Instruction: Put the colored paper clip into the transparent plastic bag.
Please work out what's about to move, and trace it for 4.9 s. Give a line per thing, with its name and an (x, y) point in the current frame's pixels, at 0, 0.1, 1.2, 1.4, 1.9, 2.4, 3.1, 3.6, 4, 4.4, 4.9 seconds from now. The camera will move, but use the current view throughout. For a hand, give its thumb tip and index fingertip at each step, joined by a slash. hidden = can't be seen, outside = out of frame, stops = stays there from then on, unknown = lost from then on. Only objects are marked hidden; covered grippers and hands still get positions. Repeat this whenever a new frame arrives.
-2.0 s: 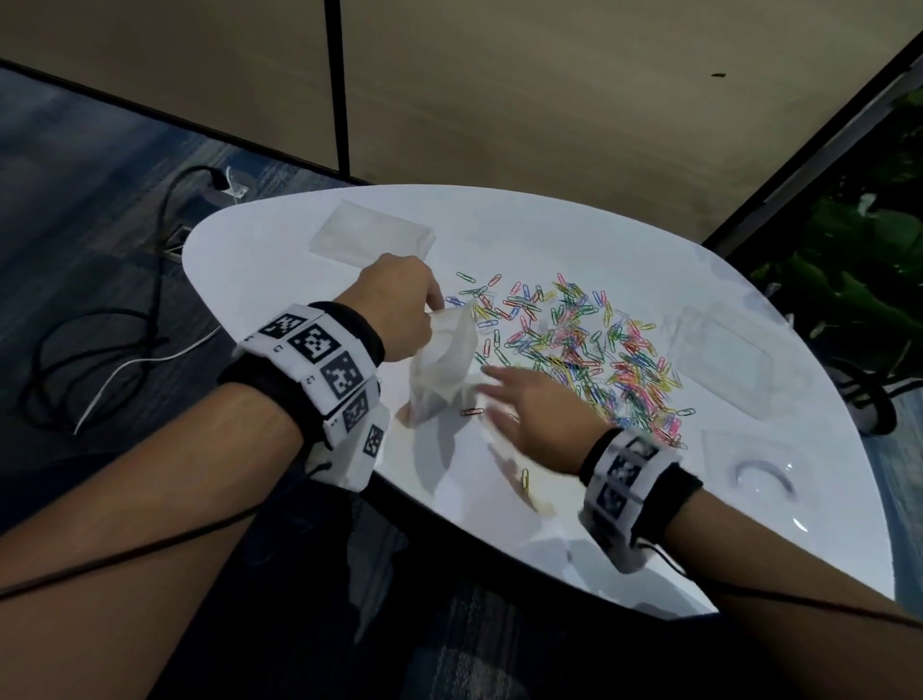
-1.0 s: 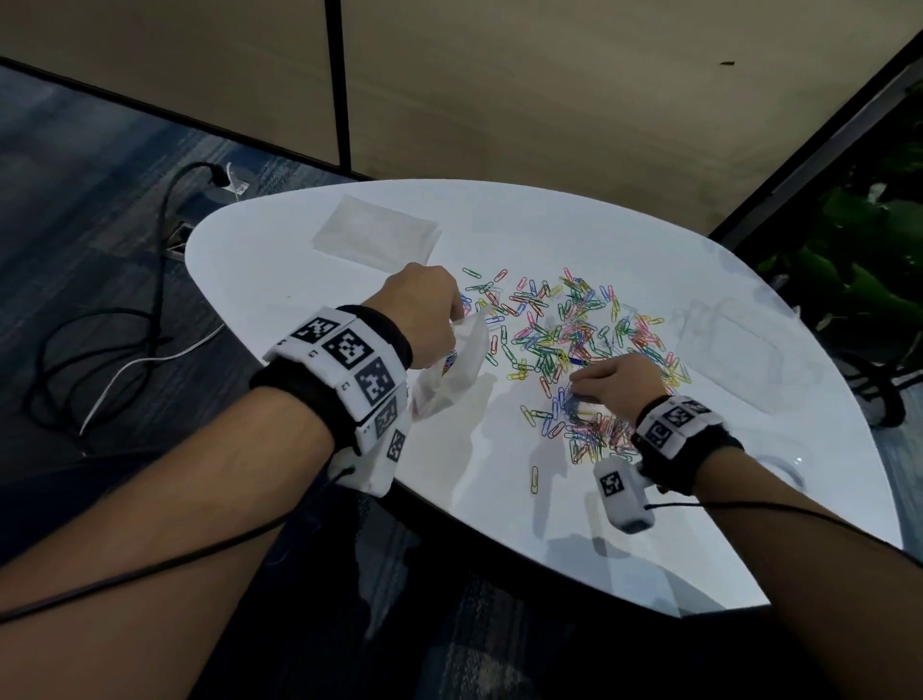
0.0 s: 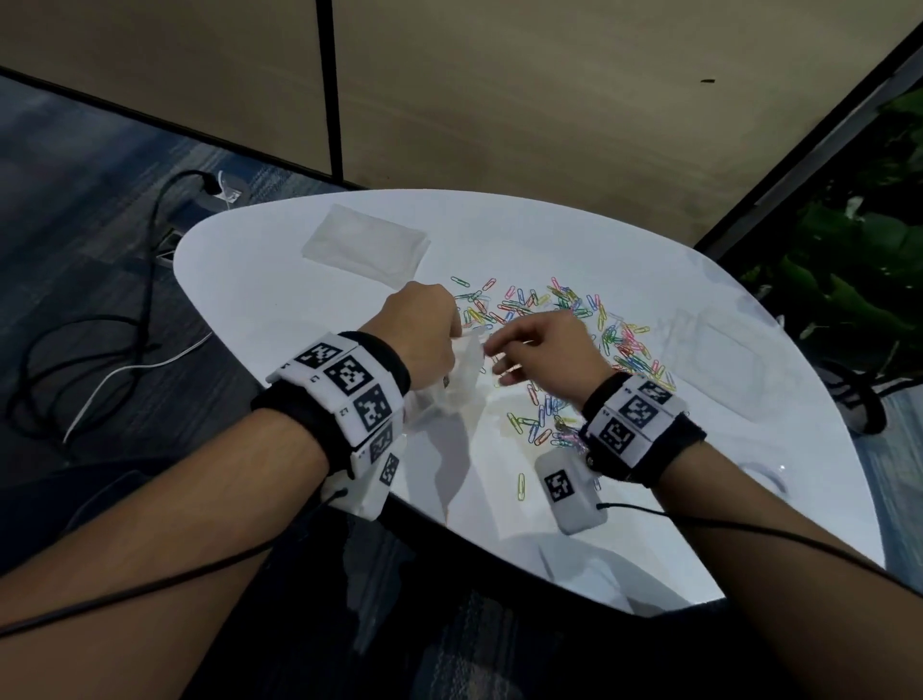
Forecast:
small transparent plastic bag: (454, 378) (448, 379) (455, 383) (447, 402) (447, 374) (445, 378) (457, 384) (463, 401) (463, 406) (461, 406) (462, 380)
pinch of colored paper clips: hidden hidden hidden hidden hidden hidden (595, 401) (495, 371) hidden hidden hidden
left hand: (439, 337)/(458, 332) (431, 339)/(450, 334) (440, 343)/(461, 341) (460, 352)/(474, 347) (431, 332)/(452, 329) (434, 337)/(449, 335) (446, 343)/(467, 340) (478, 357)/(486, 355) (474, 348)/(491, 344) (474, 346)/(491, 338) (445, 334)/(465, 338)
right hand: (513, 351)/(490, 349) (531, 359)/(526, 347) (496, 352)/(482, 351) (478, 373)/(464, 367) (529, 346)/(504, 339) (564, 488)/(548, 442) (599, 403)/(595, 397) (499, 357)/(490, 358) (486, 386)/(476, 386) (500, 402)/(469, 391) (595, 510)/(602, 465)

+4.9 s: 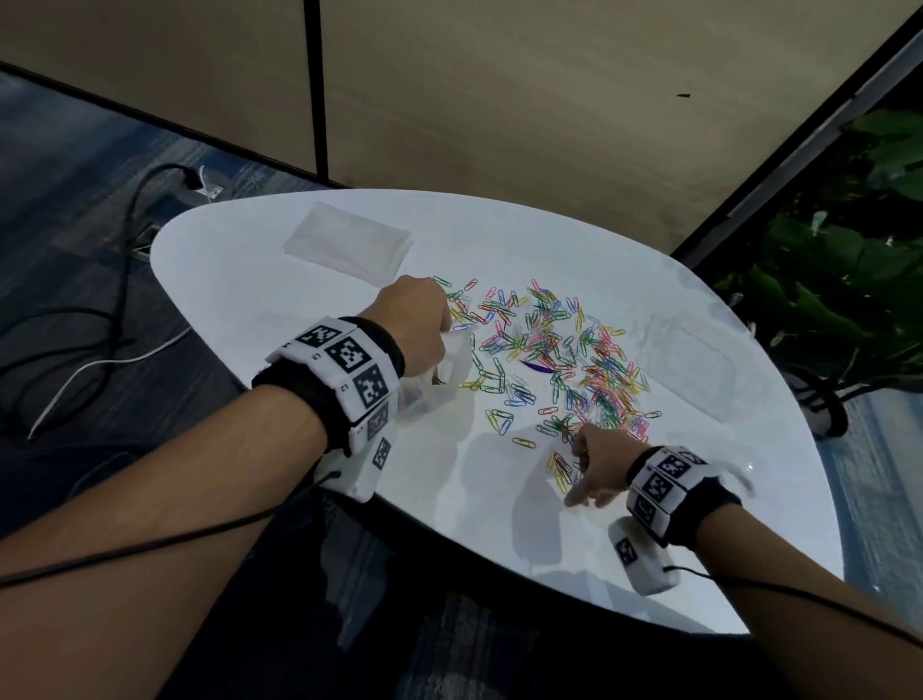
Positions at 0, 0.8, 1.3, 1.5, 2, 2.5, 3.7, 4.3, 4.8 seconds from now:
small transparent plastic bag: (440, 375) (424, 372) (440, 371) (427, 385) (413, 365) (392, 365) stops
pinch of colored paper clips: hidden (512, 394) (474, 347) (441, 370) hidden hidden hidden hidden hidden
left hand: (424, 329)/(444, 334) (407, 331)/(425, 334) (418, 335)/(444, 343) (423, 335)/(442, 330) (386, 324)/(410, 320) (354, 329)/(378, 319) (364, 324)/(378, 337) (359, 321)/(378, 331) (367, 321)/(385, 326)
right hand: (569, 506)/(577, 462) (524, 396)/(516, 407) (485, 350)/(475, 349) (464, 361)/(450, 350) (507, 444)/(527, 407) (473, 390)/(462, 355) (454, 322)/(440, 319) (496, 412)/(486, 372) (527, 373)/(522, 380)

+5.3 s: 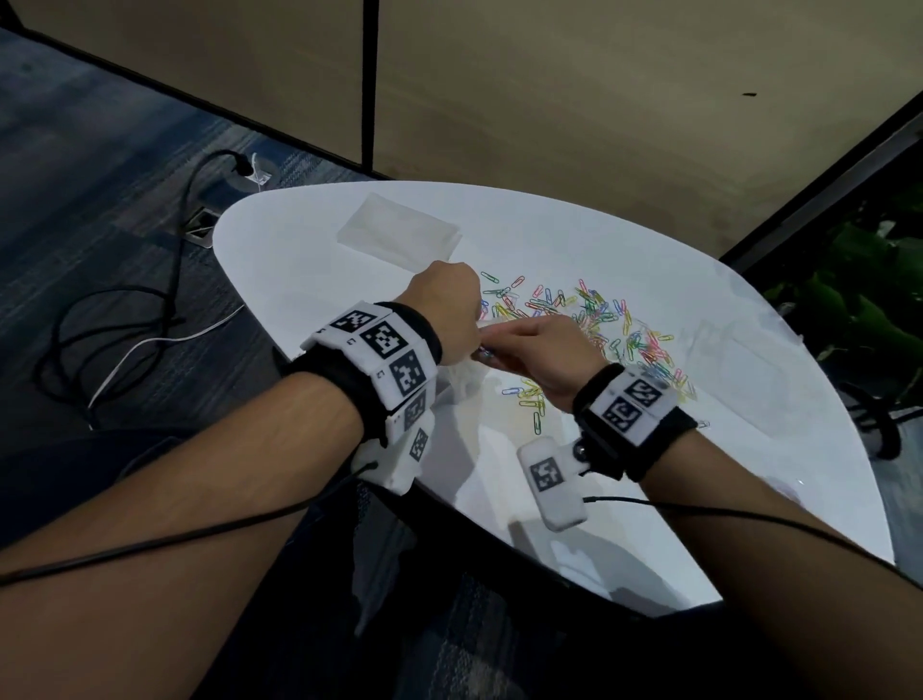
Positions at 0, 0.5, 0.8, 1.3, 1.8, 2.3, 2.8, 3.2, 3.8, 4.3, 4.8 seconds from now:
small transparent plastic bag: (459, 377) (466, 364) (464, 360) (480, 372) (485, 377) (473, 386) (493, 373) (500, 379) (511, 383) (509, 399) (506, 389)
pinch of colored paper clips: hidden hidden hidden (582, 405) (561, 353) (492, 368) hidden hidden hidden hidden hidden
pinch of colored paper clips: hidden hidden hidden hidden hidden hidden hidden hidden (632, 399) (534, 365) hidden
left hand: (466, 320)/(472, 317) (454, 312)/(465, 305) (449, 311)/(464, 315) (472, 333)/(496, 335) (479, 335)/(494, 350) (478, 333)/(499, 346) (469, 324)/(480, 336) (487, 330)/(496, 339) (496, 341)/(508, 350) (519, 351)/(534, 367) (510, 343)/(526, 356)
right hand: (487, 339)/(481, 340) (536, 347)/(522, 341) (532, 435)/(519, 395) (599, 405)/(588, 409) (563, 340)/(554, 340) (508, 372)/(483, 346) (546, 393)/(529, 368) (599, 446)/(591, 409) (645, 404)/(633, 400) (547, 372)/(538, 359) (549, 370)/(537, 366)

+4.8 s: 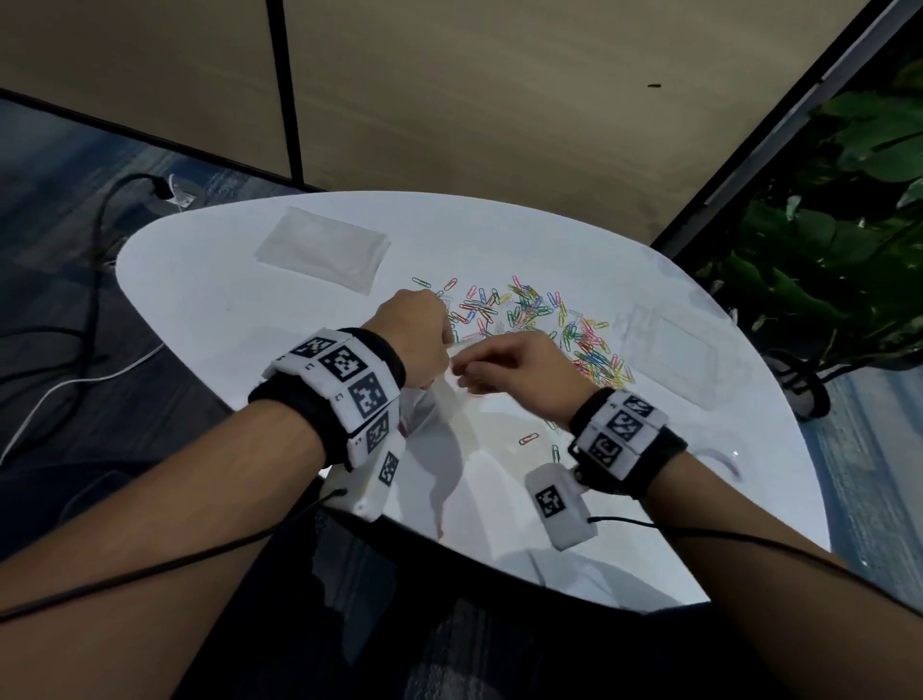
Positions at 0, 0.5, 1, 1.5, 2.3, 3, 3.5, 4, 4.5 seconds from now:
pinch of colored paper clips: hidden hidden (584, 382) (477, 347) hidden hidden hidden hidden hidden
pinch of colored paper clips: hidden hidden hidden hidden hidden hidden (560, 415) (557, 396) (496, 339)
left hand: (430, 349)/(446, 359) (424, 344)/(434, 350) (424, 339)/(436, 348) (436, 350)/(455, 355) (429, 344)/(454, 350) (419, 338)/(441, 341) (417, 341)/(435, 347) (417, 341)/(432, 347) (420, 343)/(435, 353)
right hand: (473, 371)/(461, 368) (588, 436)/(590, 383) (589, 383)/(585, 389) (486, 354)/(480, 349) (461, 379)/(437, 377) (531, 392)/(531, 376) (536, 442)/(560, 401) (565, 395)/(557, 403) (509, 331)/(497, 333)

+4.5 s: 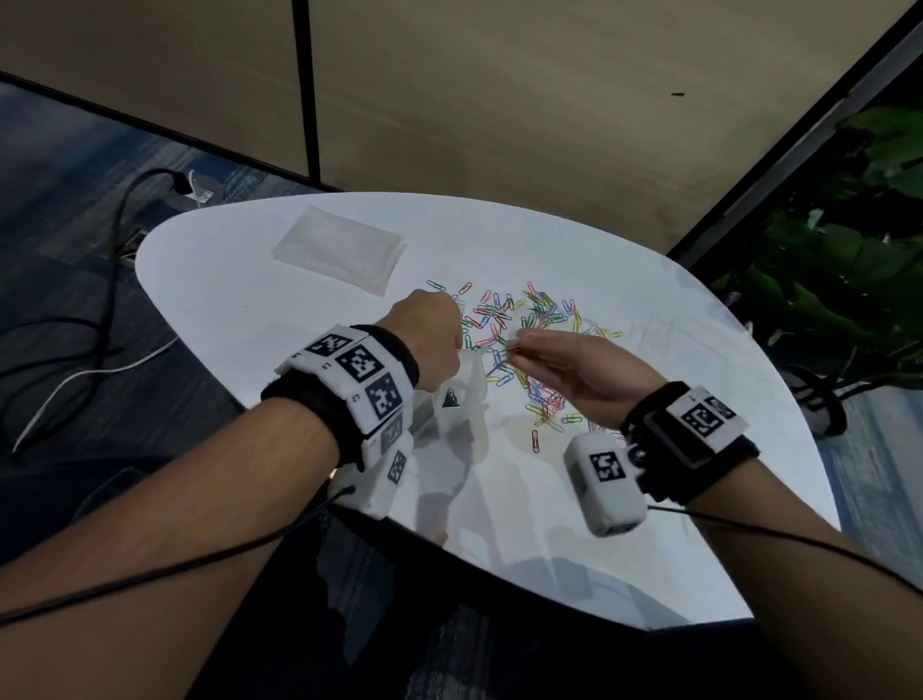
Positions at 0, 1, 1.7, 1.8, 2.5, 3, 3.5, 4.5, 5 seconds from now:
small transparent plastic bag: (451, 400) (443, 389) (443, 392) (445, 392) (440, 407) (444, 380) (402, 380) (407, 385) (406, 402)
pinch of colored paper clips: hidden (532, 391) (542, 327) (512, 329) hidden hidden hidden hidden hidden
pinch of colored paper clips: hidden hidden hidden hidden hidden hidden (523, 378) (535, 327) hidden
left hand: (436, 348)/(450, 359) (428, 335)/(440, 340) (430, 335)/(442, 336) (433, 335)/(445, 337) (448, 346)/(461, 347) (427, 329)/(440, 336) (366, 328)/(391, 331) (389, 330)/(410, 330) (410, 339)/(426, 341)
right hand: (526, 339)/(513, 340) (530, 405)/(530, 374) (541, 329)/(537, 330) (516, 328)/(510, 330) (467, 380)/(457, 393) (515, 355)/(493, 337) (488, 406)/(525, 358) (536, 320)/(535, 328) (429, 373)/(418, 376)

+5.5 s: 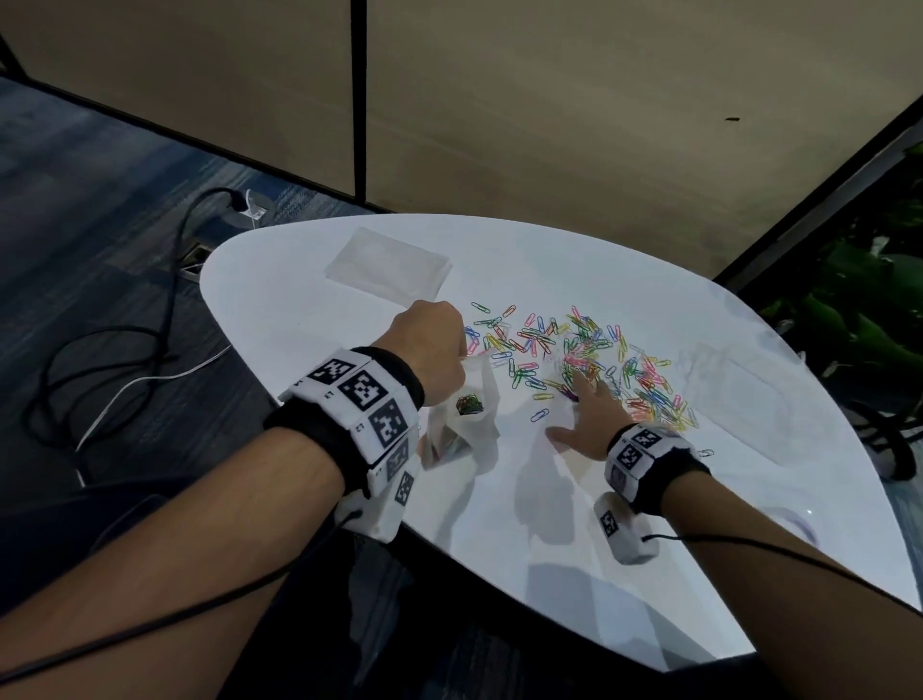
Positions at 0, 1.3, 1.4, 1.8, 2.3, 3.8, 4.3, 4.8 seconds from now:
small transparent plastic bag: (463, 411) (454, 424) (447, 424) (450, 407) (418, 400) (442, 406) (431, 399) (426, 401)
left hand: (439, 358)/(454, 372) (447, 360)/(454, 363) (450, 361)/(458, 365) (420, 351)/(440, 356) (380, 351)/(408, 351) (424, 349)/(439, 357) (409, 343)/(425, 343) (402, 342)/(420, 349)
right hand: (545, 429)/(576, 372) (475, 396)/(451, 378) (470, 393)/(446, 391) (528, 380)/(526, 362) (501, 385)/(531, 362) (512, 376)/(514, 359) (517, 403)/(537, 373) (497, 359)/(482, 342)

